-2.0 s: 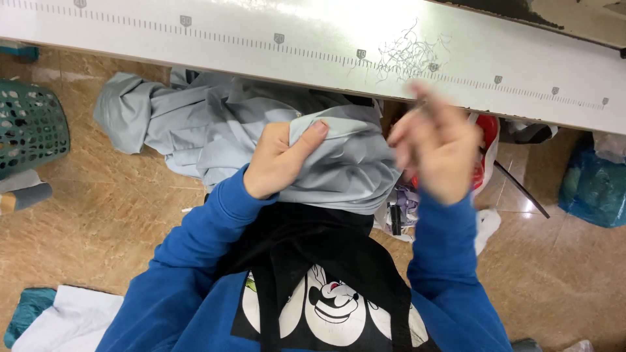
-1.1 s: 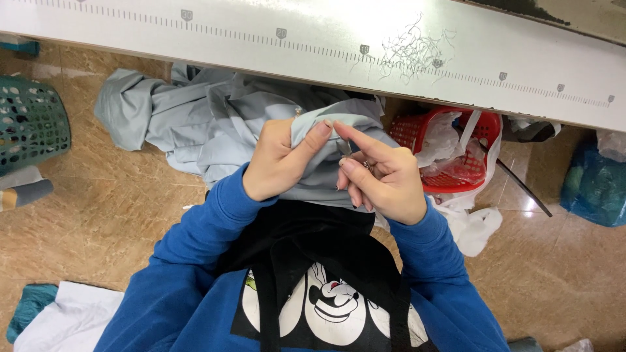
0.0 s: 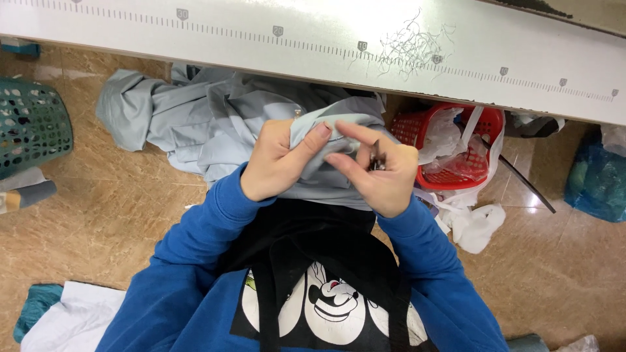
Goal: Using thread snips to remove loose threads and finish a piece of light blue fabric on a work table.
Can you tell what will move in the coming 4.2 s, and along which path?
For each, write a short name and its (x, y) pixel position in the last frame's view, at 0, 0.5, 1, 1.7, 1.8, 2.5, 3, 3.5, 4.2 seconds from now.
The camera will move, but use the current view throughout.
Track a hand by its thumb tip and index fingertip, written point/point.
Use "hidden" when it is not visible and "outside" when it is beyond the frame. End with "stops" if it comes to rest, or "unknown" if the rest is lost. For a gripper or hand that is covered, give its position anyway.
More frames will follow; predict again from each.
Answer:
metal thread snips: (377, 158) (374, 158) (385, 161) (431, 102) (374, 147) (362, 151) (379, 150) (364, 163) (488, 57)
left hand: (323, 129)/(326, 154) (334, 147)/(328, 155) (322, 164)/(304, 168) (328, 147)/(313, 157) (326, 160)/(314, 162) (320, 170)/(307, 169) (318, 167)/(306, 164) (317, 170)/(306, 169) (286, 163)/(289, 159)
right hand: (331, 154)/(344, 124) (350, 138)/(355, 150) (361, 152)/(360, 153) (419, 103)/(413, 69) (368, 152)/(352, 119) (351, 151)/(334, 118) (344, 136)/(349, 138) (333, 168)/(339, 178) (460, 45)/(458, 32)

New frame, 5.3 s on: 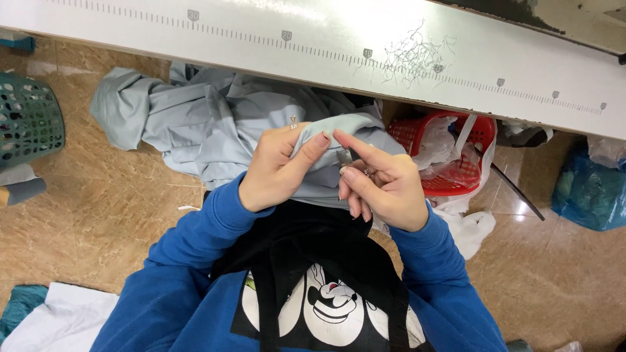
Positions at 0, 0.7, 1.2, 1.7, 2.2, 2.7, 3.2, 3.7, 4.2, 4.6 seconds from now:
metal thread snips: (352, 162) (384, 168) (371, 157) (350, 190) (489, 82) (364, 157) (351, 157) (379, 160) (362, 164) (393, 166)
left hand: (321, 137)/(321, 161) (321, 137)/(319, 161) (333, 144)/(328, 155) (326, 163)/(312, 164) (294, 124)/(297, 136) (327, 159)/(314, 165) (320, 168)/(311, 168) (323, 165)/(314, 162) (323, 148)/(320, 152) (297, 156)/(296, 158)
right hand: (347, 172)/(336, 137) (343, 162)/(354, 133) (349, 139)/(353, 148) (330, 182)/(326, 185) (457, 71)/(467, 52) (356, 165)/(347, 129) (348, 161)/(335, 128) (345, 140)/(347, 140) (331, 173)/(338, 179) (363, 157)/(366, 162)

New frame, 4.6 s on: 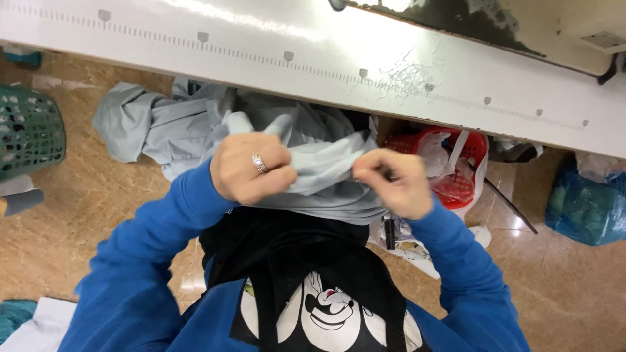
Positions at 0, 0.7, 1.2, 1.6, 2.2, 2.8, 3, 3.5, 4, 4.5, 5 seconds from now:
light blue fabric: (259, 127) (247, 139) (247, 138) (246, 139) (247, 139) (246, 139) (247, 139) (247, 137) (251, 133) (248, 126) (253, 128)
metal thread snips: (387, 173) (429, 115) (349, 170) (346, 169) (369, 184) (389, 160) (372, 168) (356, 181) (473, 92) (493, 83) (520, 81)
left hand: (296, 163)/(294, 165) (318, 147)/(315, 162) (320, 150)/(327, 164) (318, 150)/(323, 165) (323, 151)/(319, 173) (325, 147)/(319, 171) (323, 150)/(322, 161) (318, 169)/(314, 176) (312, 201)/(281, 176) (329, 152)/(323, 152) (335, 153)/(322, 164)
right hand: (359, 164)/(362, 169) (418, 115)/(414, 86) (344, 180)/(332, 149) (341, 178)/(330, 147) (337, 158)/(336, 152) (340, 175)/(358, 132) (341, 154)/(344, 161) (330, 175)/(333, 179) (449, 65)/(446, 60) (461, 70)/(474, 47) (505, 62)/(486, 55)

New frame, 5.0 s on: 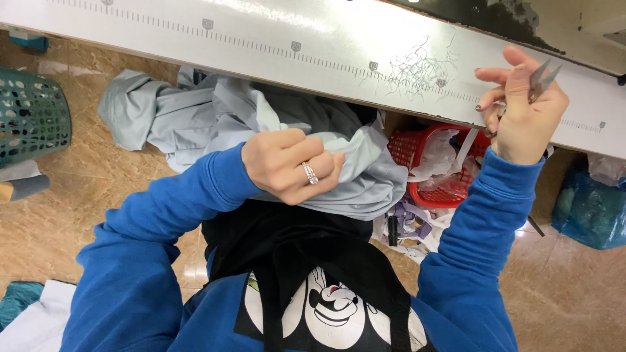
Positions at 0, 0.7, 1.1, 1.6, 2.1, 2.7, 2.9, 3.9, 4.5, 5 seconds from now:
light blue fabric: (262, 123) (264, 123) (259, 123) (261, 124) (249, 119) (265, 119) (291, 127) (272, 119) (268, 119) (274, 121)
metal thread snips: (540, 82) (366, 166) (349, 175) (376, 172) (371, 171) (369, 182) (371, 176) (373, 166) (387, 185) (473, 104)
left hand: (344, 151)/(330, 162) (334, 168)/(326, 172) (331, 173)/(317, 175) (332, 180)/(319, 180) (330, 166)/(319, 163) (316, 166)/(313, 167) (296, 166)/(294, 168) (310, 163)/(298, 167) (329, 168)/(314, 175) (294, 164)/(277, 162)
right hand: (525, 62)/(505, 54) (364, 174)/(351, 146) (350, 178)/(336, 145) (338, 170)/(337, 154) (345, 164)/(349, 170) (333, 174)/(340, 182) (343, 164)/(348, 174) (355, 155)/(352, 157) (355, 186)/(353, 192) (463, 79)/(458, 55)

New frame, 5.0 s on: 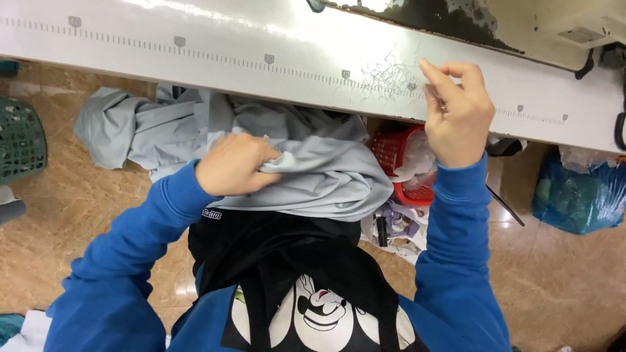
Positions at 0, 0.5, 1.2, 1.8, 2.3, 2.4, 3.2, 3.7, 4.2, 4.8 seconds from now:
light blue fabric: (254, 132) (236, 144) (234, 144) (232, 145) (231, 145) (231, 146) (234, 146) (236, 145) (245, 138) (245, 137)
metal thread snips: (442, 106) (351, 164) (333, 173) (328, 173) (333, 172) (329, 172) (358, 181) (350, 180) (390, 165) (447, 106)
left hand: (277, 173)/(260, 172) (297, 141)/(305, 158) (303, 141)/(307, 170) (300, 148)/(300, 175) (299, 145)/(304, 171) (299, 145)/(304, 171) (302, 151)/(303, 176) (312, 166)/(310, 173) (320, 154)/(311, 155) (319, 150)/(301, 168)
right hand: (431, 83)/(424, 61) (351, 166)/(341, 136) (332, 182)/(321, 150) (327, 182)/(317, 149) (328, 179)/(323, 144) (325, 181)/(320, 146) (318, 162)/(322, 153) (327, 167)/(331, 176) (368, 148)/(367, 158) (428, 94)/(435, 78)

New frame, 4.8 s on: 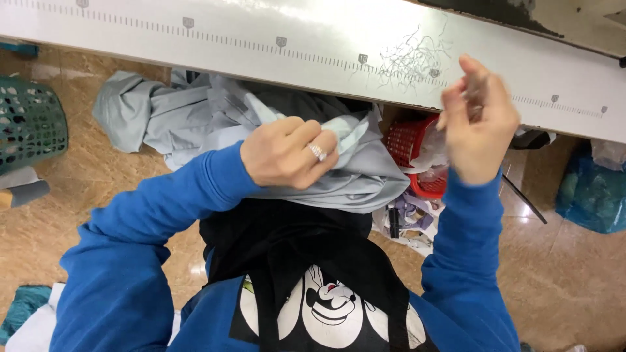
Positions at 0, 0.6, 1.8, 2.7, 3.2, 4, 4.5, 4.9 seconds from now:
light blue fabric: (254, 123) (252, 126) (248, 123) (252, 132) (244, 135) stops
metal thread snips: (473, 94) (347, 170) (360, 169) (481, 84) (345, 167) (339, 170) (361, 183) (382, 159)
left hand: (331, 139)/(312, 157) (324, 182)/(308, 174) (314, 162)/(306, 161) (298, 181)/(289, 181) (315, 147)/(324, 157) (314, 149)/(315, 170) (317, 145)/(308, 172) (328, 143)/(327, 160)
right hand: (453, 80)/(462, 63) (351, 178)/(331, 143) (336, 173)/(340, 177) (451, 73)/(452, 56) (338, 177)/(328, 146) (329, 179)/(321, 144) (327, 158)/(326, 149) (365, 131)/(357, 138)

